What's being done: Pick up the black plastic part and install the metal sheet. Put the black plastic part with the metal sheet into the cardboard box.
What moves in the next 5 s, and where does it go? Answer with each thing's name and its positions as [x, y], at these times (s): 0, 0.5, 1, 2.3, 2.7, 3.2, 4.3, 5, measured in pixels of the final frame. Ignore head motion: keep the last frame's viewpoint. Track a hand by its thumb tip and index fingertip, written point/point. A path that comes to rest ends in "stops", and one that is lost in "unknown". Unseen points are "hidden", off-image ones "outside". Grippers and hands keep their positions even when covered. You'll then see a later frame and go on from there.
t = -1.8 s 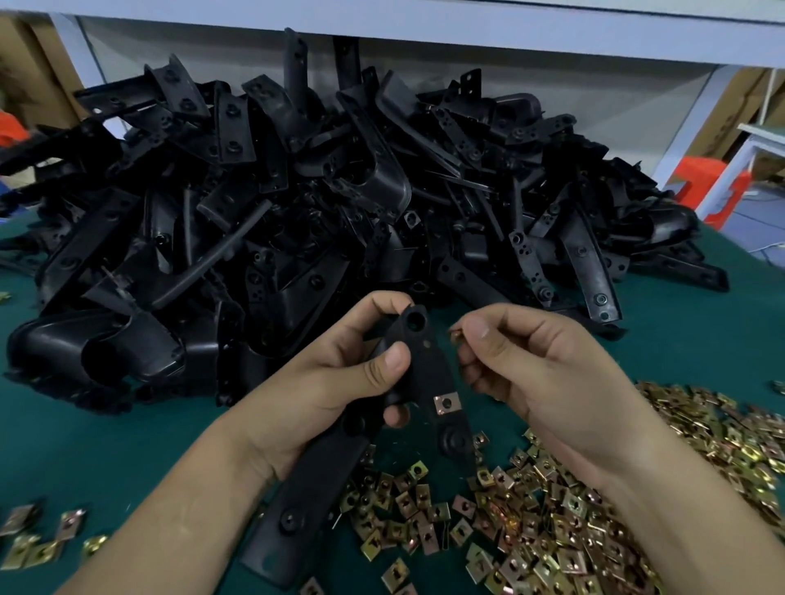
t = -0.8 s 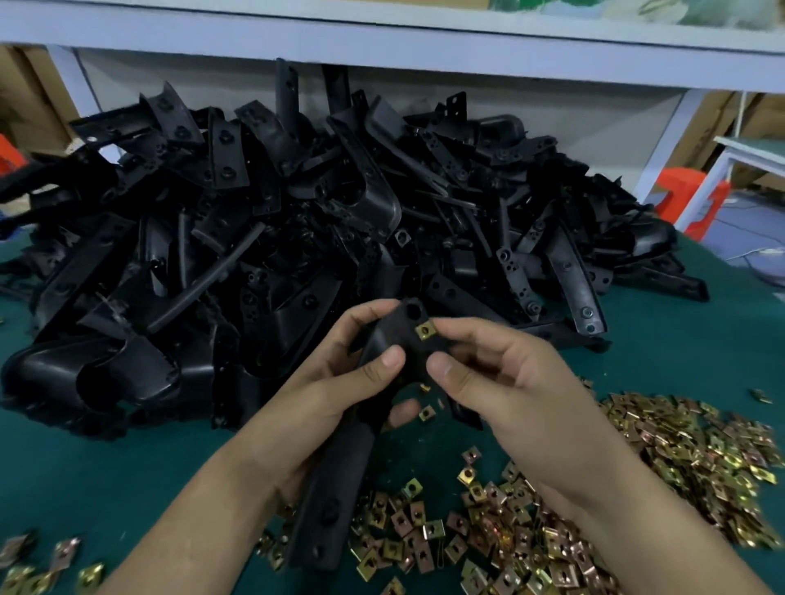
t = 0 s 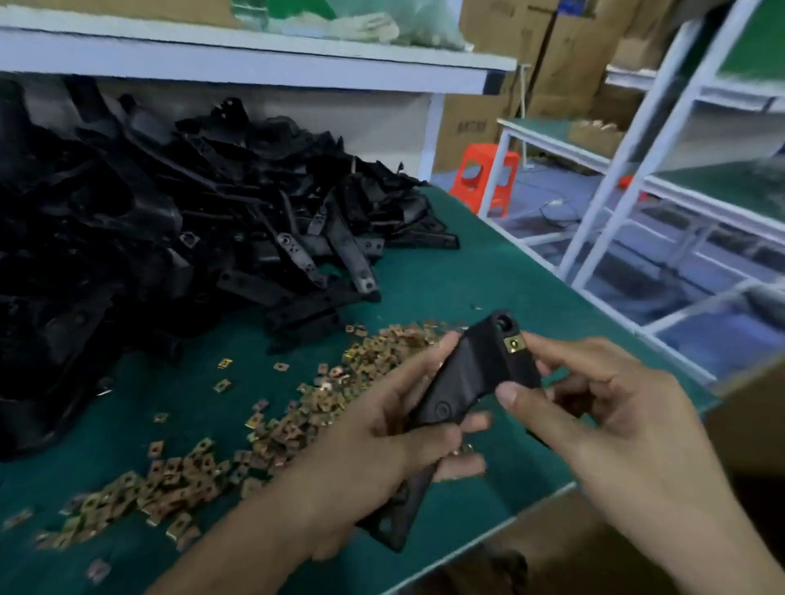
black plastic bracket: [444, 405] outside hidden hidden hidden hidden hidden hidden
black plastic bracket: [307, 312] hidden hidden [271, 285] [163, 280] [131, 271] [131, 289] [154, 367]
brass metal clip: [515, 343] outside hidden hidden hidden hidden hidden hidden
brass metal clip: hidden hidden hidden hidden hidden hidden [266, 425] [215, 307]
left hand: [459, 425]/[456, 336] outside/[679, 593] [665, 584]/[707, 569] [183, 313]/[179, 286] [129, 299]/[130, 283] [58, 279]/[117, 275] [128, 303]/[157, 292] [174, 345]/[170, 315]
right hand: [497, 399]/[502, 345] outside outside/[681, 579] [285, 254]/[281, 239] [202, 286]/[199, 247] [242, 390]/[238, 388] [254, 432]/[255, 421] [224, 318]/[214, 309]

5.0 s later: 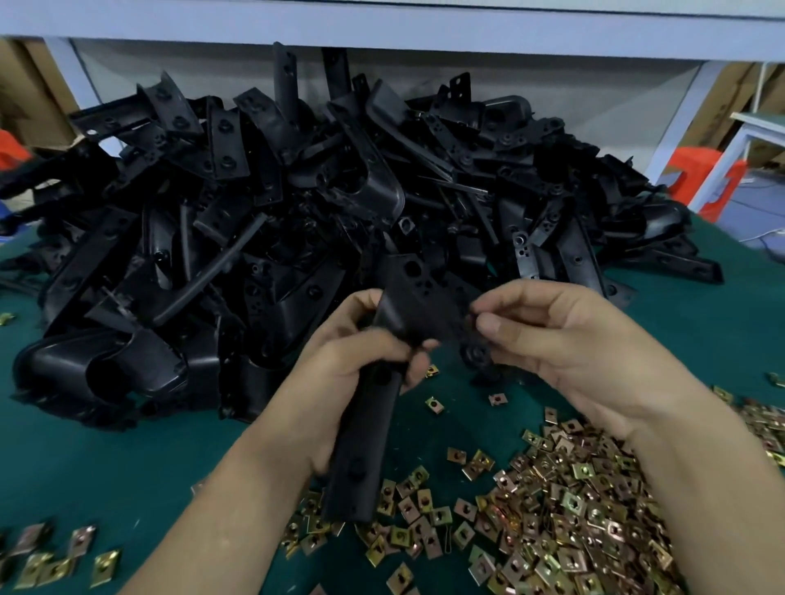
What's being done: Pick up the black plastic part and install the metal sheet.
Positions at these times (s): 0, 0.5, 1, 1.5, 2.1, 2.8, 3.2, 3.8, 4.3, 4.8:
black plastic bracket: [383, 368] [379, 382] [376, 392] [373, 410] [353, 387] [363, 409] [363, 415] [370, 418] [368, 402] [408, 368]
brass metal clip: [473, 317] [469, 322] [458, 337] [443, 340] [427, 343] [449, 375] [456, 390] [457, 396] [440, 360] [501, 337]
brass metal clip: hidden hidden hidden [480, 461] [478, 466] [463, 324] [446, 325] [432, 344] [414, 315] [476, 278]
left hand: [413, 351]/[414, 314] [422, 330]/[425, 306] [427, 343]/[425, 302] [446, 368]/[425, 338] [399, 316]/[397, 313] [413, 331]/[431, 328] [419, 340]/[439, 335] [429, 347]/[432, 339] [406, 321]/[410, 325] [457, 337]/[457, 290]
right hand: [484, 333]/[470, 318] [476, 311]/[453, 333] [456, 321]/[451, 351] [448, 366]/[469, 395] [469, 475]/[459, 448] [478, 340]/[449, 315] [454, 309]/[438, 344] [434, 319]/[423, 355] [435, 338]/[418, 311] [485, 312]/[479, 283]

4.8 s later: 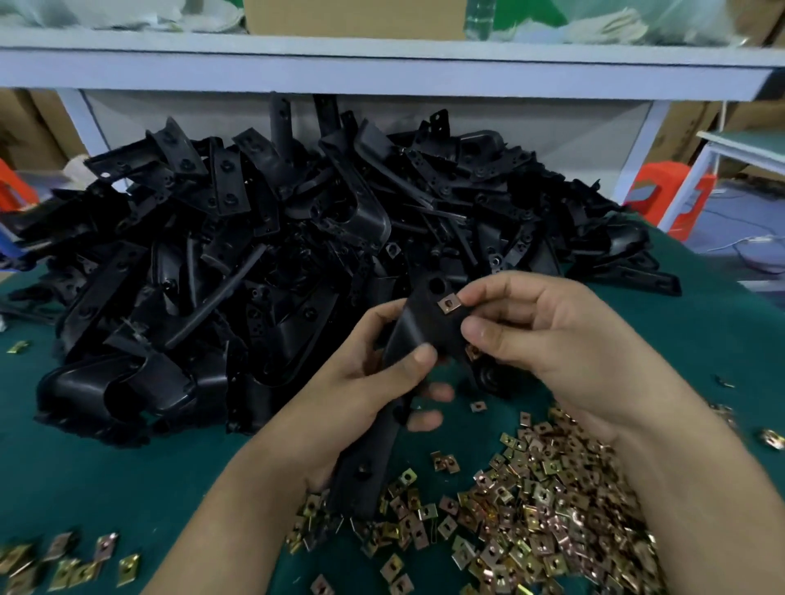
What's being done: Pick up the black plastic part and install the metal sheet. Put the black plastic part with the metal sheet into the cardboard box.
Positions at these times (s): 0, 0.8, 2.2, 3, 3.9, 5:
black plastic bracket: [395, 380] outside hidden hidden hidden hidden
black plastic bracket: [479, 336] [479, 336] [492, 334] [394, 327] [365, 343] [371, 354]
brass metal clip: [472, 352] outside hidden hidden hidden hidden
brass metal clip: [449, 303] outside hidden hidden hidden hidden
left hand: [435, 353]/[436, 312] outside [425, 340]/[440, 328] [467, 336]/[476, 336] [411, 323]/[434, 317] [429, 330]/[456, 331]

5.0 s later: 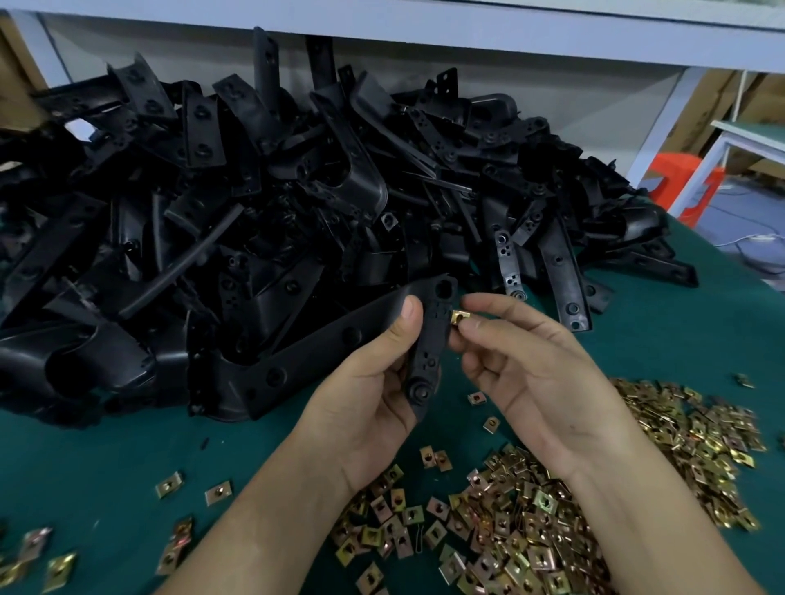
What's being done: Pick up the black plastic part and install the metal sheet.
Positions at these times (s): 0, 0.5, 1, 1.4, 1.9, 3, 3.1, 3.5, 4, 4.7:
black plastic bracket: [356, 334] [364, 336] [334, 330] [338, 327] [345, 327] [362, 324] [377, 306] [493, 266] outside hidden
brass metal clip: [459, 318] [453, 322] [420, 301] [423, 296] [426, 286] [446, 291] [468, 275] [606, 238] outside hidden
brass metal clip: [443, 460] [443, 460] [441, 459] [431, 388] [433, 338] [438, 342] [458, 322] [590, 295] outside hidden
left hand: [425, 308]/[455, 312] [442, 315]/[462, 320] [405, 298]/[430, 308] [400, 299]/[429, 296] [406, 297]/[439, 302] [424, 306]/[452, 303] [404, 295]/[412, 278] [407, 285]/[410, 266] outside outside
right hand: [470, 329]/[460, 299] [459, 327]/[456, 299] [431, 485]/[436, 450] [432, 397]/[428, 391] [448, 341]/[435, 318] [446, 340]/[437, 291] [471, 328]/[463, 268] [597, 307]/[606, 229] outside outside

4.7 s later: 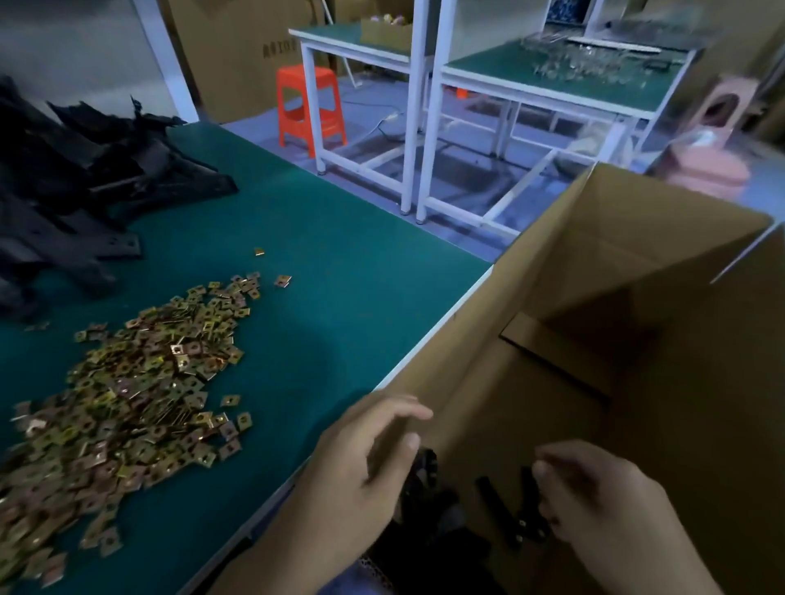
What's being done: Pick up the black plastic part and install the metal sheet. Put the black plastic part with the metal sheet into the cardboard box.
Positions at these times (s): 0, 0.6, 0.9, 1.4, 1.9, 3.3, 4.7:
black plastic bracket: [42, 240] [42, 240] [20, 219] outside outside outside outside
brass metal clip: hidden hidden hidden hidden hidden [66, 343] outside
left hand: [414, 428]/[436, 411] outside outside outside outside outside outside
right hand: [529, 457]/[526, 446] [101, 318]/[108, 239] [45, 261]/[50, 229] outside outside [79, 341]/[52, 346] outside

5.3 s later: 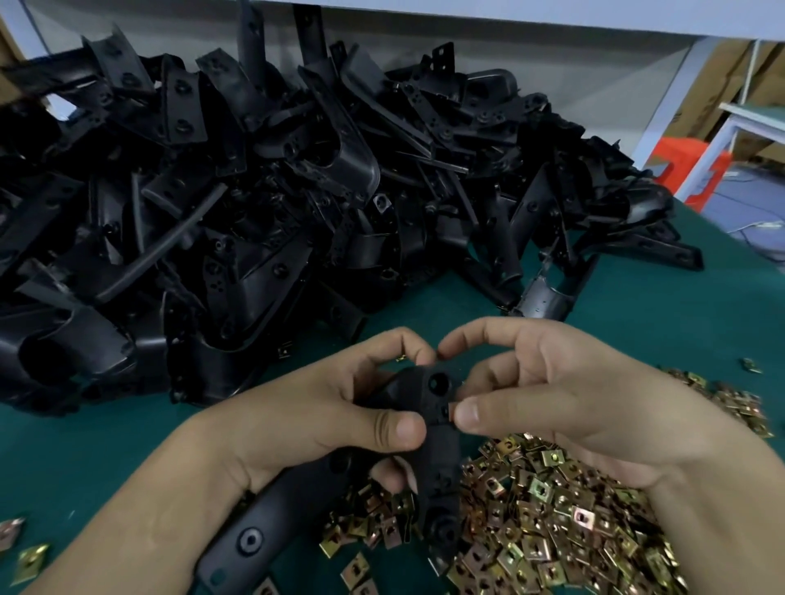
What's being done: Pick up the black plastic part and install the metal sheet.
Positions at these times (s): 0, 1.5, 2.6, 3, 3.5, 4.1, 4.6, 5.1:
black plastic bracket: [337, 464] [333, 398] [341, 400] [334, 394] [337, 394] [347, 394] [635, 486] outside
brass metal clip: [451, 412] [387, 303] [387, 307] [384, 303] [387, 308] [394, 292] [768, 360] outside
brass metal clip: hidden [438, 339] [426, 348] [422, 345] [425, 340] [428, 334] outside hidden
left hand: [434, 426]/[429, 375] [400, 351]/[410, 298] [408, 358]/[407, 303] [400, 350]/[400, 299] [404, 352]/[398, 301] [400, 324]/[400, 283] [723, 463]/[708, 361] outside
right hand: [460, 425]/[430, 359] [464, 347]/[428, 322] [430, 359]/[430, 311] [441, 349]/[427, 304] [406, 355]/[416, 325] [409, 358]/[415, 297] [741, 483]/outside unknown

